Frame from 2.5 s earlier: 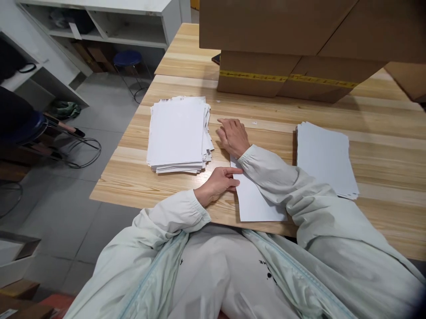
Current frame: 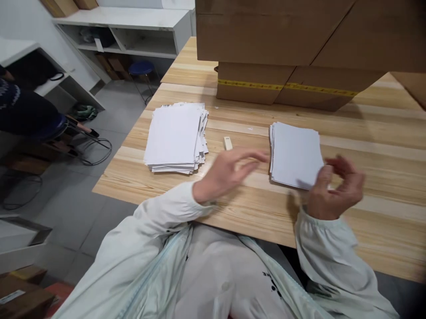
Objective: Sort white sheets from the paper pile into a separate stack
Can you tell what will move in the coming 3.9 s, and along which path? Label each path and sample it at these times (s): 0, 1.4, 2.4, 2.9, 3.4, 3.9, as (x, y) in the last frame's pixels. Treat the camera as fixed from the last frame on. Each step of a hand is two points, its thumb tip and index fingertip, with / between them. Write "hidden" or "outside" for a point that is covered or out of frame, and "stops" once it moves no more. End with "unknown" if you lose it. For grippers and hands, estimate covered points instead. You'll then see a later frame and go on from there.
white paper sheets: (174, 135) (173, 133) (171, 133) (170, 133) (166, 130) (176, 129)
left hand: (258, 163)/(267, 159) (185, 162)/(183, 153) (176, 157)/(177, 159) (175, 153)/(177, 158) (179, 146)/(176, 149) (171, 148)/(168, 150)
right hand: (324, 170)/(334, 156) (189, 165)/(193, 161) (191, 149)/(193, 147) (189, 145)/(186, 142) (180, 150)/(177, 143) (182, 149)/(188, 129)

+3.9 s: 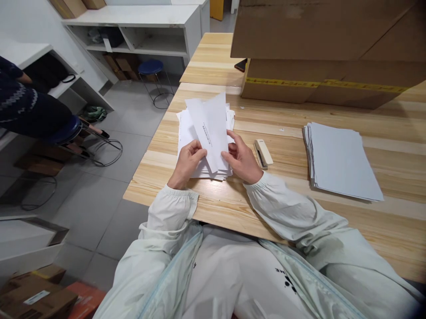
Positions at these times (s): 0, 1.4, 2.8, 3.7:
white paper sheets: (210, 131) (316, 197) (301, 206) (296, 209)
left hand: (207, 152)/(203, 154) (277, 188)/(271, 183) (274, 203)/(281, 191) (269, 195)/(276, 183)
right hand: (219, 153)/(222, 131) (306, 193)/(309, 190) (311, 197)/(310, 211) (243, 139)/(239, 140)

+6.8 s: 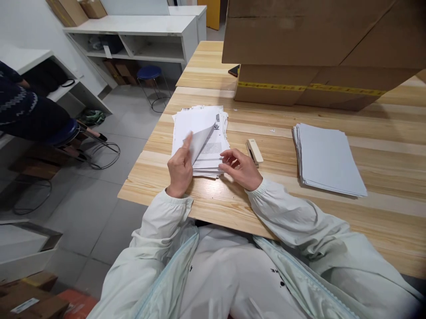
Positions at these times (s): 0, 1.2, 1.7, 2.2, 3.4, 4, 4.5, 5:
white paper sheets: (198, 138) (199, 136) (250, 168) (242, 175) (278, 180) (287, 182) (286, 180) (278, 216)
left hand: (188, 153)/(193, 140) (202, 159)/(206, 160) (191, 167)/(196, 145) (222, 162)/(233, 161) (262, 180)/(259, 176) (276, 183)/(263, 176) (271, 178)/(263, 179) unknown
right hand: (220, 166)/(219, 158) (219, 147)/(216, 158) (260, 174)/(261, 174) (314, 171)/(295, 176) (284, 179)/(283, 176) (286, 182)/(290, 180) (289, 182)/(289, 180) (298, 201)/(295, 216)

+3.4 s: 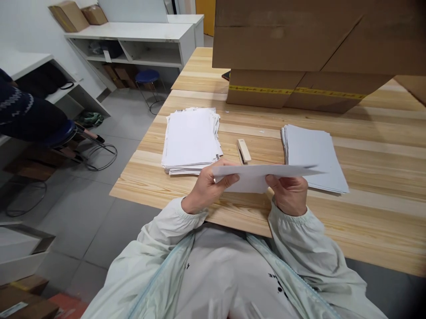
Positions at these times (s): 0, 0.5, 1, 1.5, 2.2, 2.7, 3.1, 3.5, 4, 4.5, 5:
white paper sheets: (260, 176) (266, 177) (265, 176) (263, 212) (269, 192) (265, 199) (264, 203) (253, 189) (283, 173) (311, 158) (311, 158)
left hand: (241, 175)/(241, 173) (253, 177)/(244, 172) (248, 172)/(245, 174) unknown
right hand: (265, 175)/(266, 173) (266, 178)/(271, 176) (269, 178)/(271, 177) (280, 197)/(280, 213) (299, 183)/(301, 188) (230, 134)/(227, 137) (232, 130)/(230, 124) (297, 193)/(279, 190) unknown

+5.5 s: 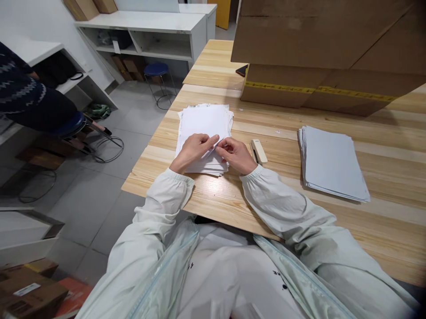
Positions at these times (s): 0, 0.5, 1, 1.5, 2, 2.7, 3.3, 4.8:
white paper sheets: (203, 131) (203, 130) (203, 131) (201, 135) (202, 128) (252, 186) (271, 181) (291, 190)
left hand: (218, 136)/(207, 150) (222, 139)/(211, 146) (216, 147)/(213, 149) (187, 135)/(184, 134) (195, 138)/(195, 143) (224, 165)/(236, 166) (229, 165)/(238, 166) (257, 183)/(258, 185)
right hand: (214, 148)/(217, 151) (214, 153)/(217, 152) (215, 146)/(224, 145) (221, 151)/(218, 147) (213, 139)/(221, 143) (265, 194)/(263, 192) (306, 187)/(297, 192) (291, 193)/(293, 192)

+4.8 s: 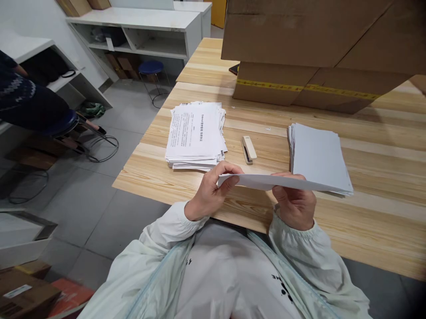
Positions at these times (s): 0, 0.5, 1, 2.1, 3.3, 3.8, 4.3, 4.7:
white paper sheets: (273, 183) (271, 184) (270, 204) (305, 198) (355, 142) (282, 172) (290, 178) (306, 180)
left hand: (240, 176)/(243, 178) (244, 177)/(246, 180) (248, 189)/(253, 183) (253, 192)/(237, 159) (256, 171)/(248, 142) (249, 186)/(244, 178) (234, 181)/(215, 163) (224, 177)/(237, 179)

